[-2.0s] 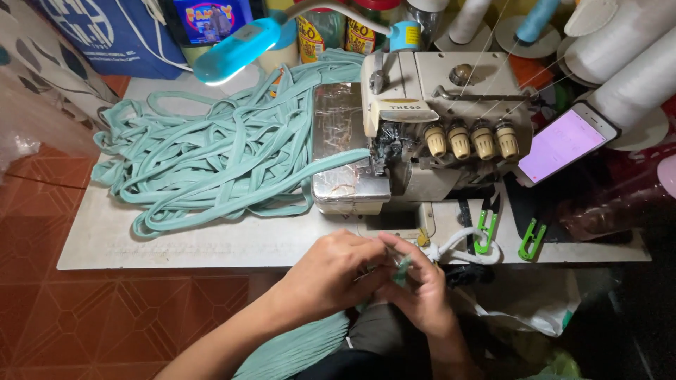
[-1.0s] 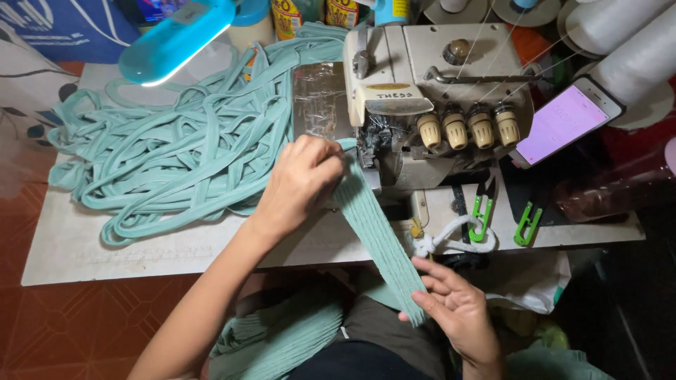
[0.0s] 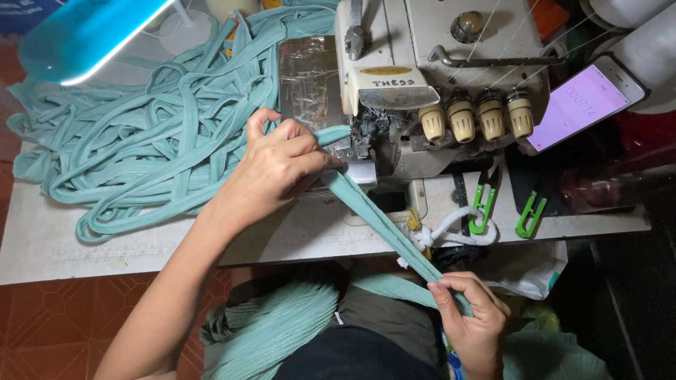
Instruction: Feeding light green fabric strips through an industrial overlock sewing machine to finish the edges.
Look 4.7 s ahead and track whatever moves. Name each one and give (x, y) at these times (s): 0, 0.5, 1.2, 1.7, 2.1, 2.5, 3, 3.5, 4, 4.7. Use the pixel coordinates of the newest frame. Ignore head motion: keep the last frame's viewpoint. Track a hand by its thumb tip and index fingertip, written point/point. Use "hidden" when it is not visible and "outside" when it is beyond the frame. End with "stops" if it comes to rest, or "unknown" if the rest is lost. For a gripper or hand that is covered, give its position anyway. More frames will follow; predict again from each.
light green ribbed fabric strip: (389, 232) (381, 237) (367, 244) (371, 235) (367, 204) (364, 200) (363, 204) (370, 234) (362, 239) (363, 259)
light green hemmed fabric strip: (206, 194) (206, 194) (206, 194) (206, 194) (262, 133) (220, 159) (238, 157) (266, 140) stops
left hand: (325, 162)/(332, 158) (324, 149)/(326, 165) (333, 209)/(367, 166) (344, 206)/(361, 167) (288, 144)/(285, 126) (229, 164)/(231, 161) (234, 167)/(232, 156) (323, 212)/(343, 194) (351, 345)/(341, 333) (358, 379)/outside
right hand: (433, 282)/(439, 286) (415, 287)/(420, 297) (360, 306)/(355, 309) (371, 299)/(364, 311) (364, 261)/(356, 260) (356, 256)/(350, 254) (354, 259)/(349, 258) (372, 294)/(361, 299) (358, 330)/(356, 323) (365, 366)/(350, 357)

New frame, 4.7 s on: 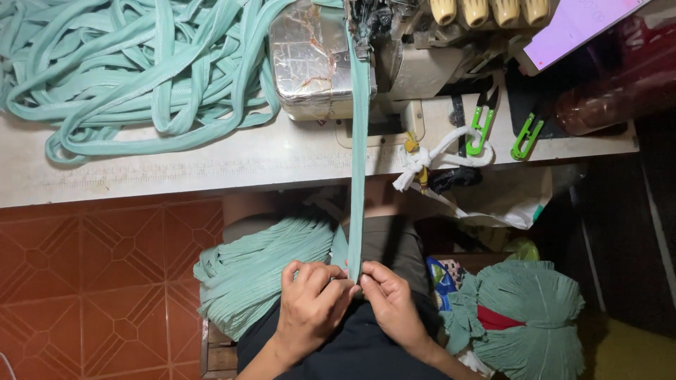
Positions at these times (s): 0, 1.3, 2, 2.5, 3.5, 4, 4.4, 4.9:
light green ribbed fabric strip: (358, 174) (370, 148) (367, 107) (367, 100) (372, 185) (366, 192) (366, 192) (373, 200)
left hand: (355, 283)/(347, 286) (330, 110)/(361, 87) (342, 112)/(361, 82) (355, 105)/(370, 69) (357, 284)/(360, 255) (361, 295)/(365, 268) (360, 293)/(361, 271) (340, 257)/(347, 229)
right hand: (360, 277)/(345, 271) (371, 234)/(372, 246) (361, 142)/(363, 152) (360, 106)/(350, 115) (371, 290)/(381, 281) (361, 304)/(366, 304) (365, 300)/(371, 312) (371, 327)/(367, 328)

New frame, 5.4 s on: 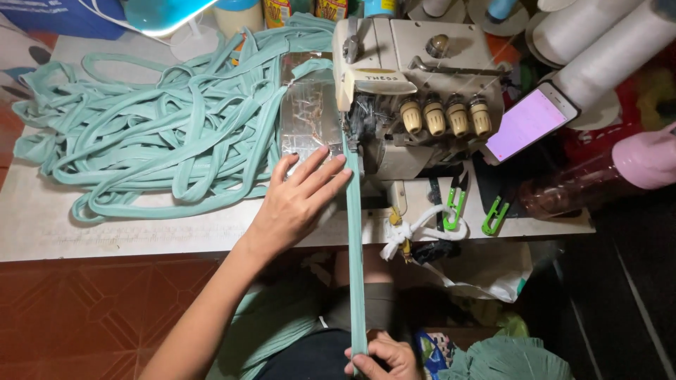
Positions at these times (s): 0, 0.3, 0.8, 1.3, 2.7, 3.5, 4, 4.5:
light green ribbed fabric strip: (356, 243) (355, 225) (352, 198) (350, 162) (325, 78) (223, 88) (244, 226) (260, 242)
light green hemmed fabric strip: (264, 121) (264, 121) (264, 121) (264, 121) (264, 121) (264, 121) (264, 121) (227, 152)
green thread snips: (455, 204) (455, 204) (455, 204) (455, 204) (455, 204) (460, 196) (481, 217) (404, 237)
knotted white cord loop: (417, 227) (417, 227) (417, 227) (417, 227) (417, 227) (417, 227) (413, 238) (369, 247)
left hand: (335, 196)/(348, 172) (325, 187)/(351, 173) (326, 193)/(355, 175) (333, 195)/(352, 182) (308, 116)/(313, 113) (164, 122)/(154, 115) (239, 263)/(229, 247) (218, 143)/(244, 130)
right hand: (352, 353)/(349, 361) (352, 315)/(345, 325) (348, 257)/(341, 261) (347, 215)/(344, 216) (383, 214)/(375, 245) (455, 198)/(473, 181) (491, 212)/(495, 198) (385, 227)/(390, 215)

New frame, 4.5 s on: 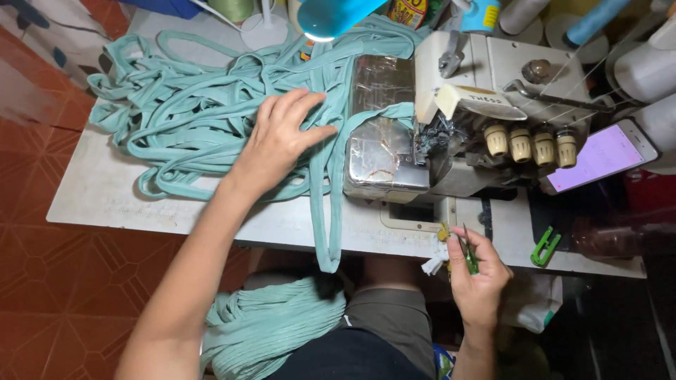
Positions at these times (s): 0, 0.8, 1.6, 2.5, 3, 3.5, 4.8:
light green ribbed fabric strip: (327, 237) (366, 142) (403, 133) (403, 125) (379, 127) stops
light green hemmed fabric strip: (290, 142) (381, 247) (386, 256) (387, 255) (376, 255) (358, 225) (359, 206)
green thread snips: (468, 253) (463, 252) (483, 199) (489, 196) (463, 246) (469, 244) (469, 258)
knotted white cord loop: (439, 259) (487, 253) (497, 230) (490, 210) (472, 242) (472, 252) hidden
left hand: (299, 135)/(331, 126) (425, 219)/(420, 215) (416, 147)/(406, 143) (409, 123)/(400, 123) (360, 132)/(361, 135) (427, 240)/(428, 233) (413, 240)/(416, 241)
right hand: (453, 241)/(458, 229) (424, 245)/(444, 207) (450, 193)/(453, 192) (462, 187)/(464, 192) (436, 244)/(437, 245) (444, 245)/(434, 236) (438, 259)/(446, 258)

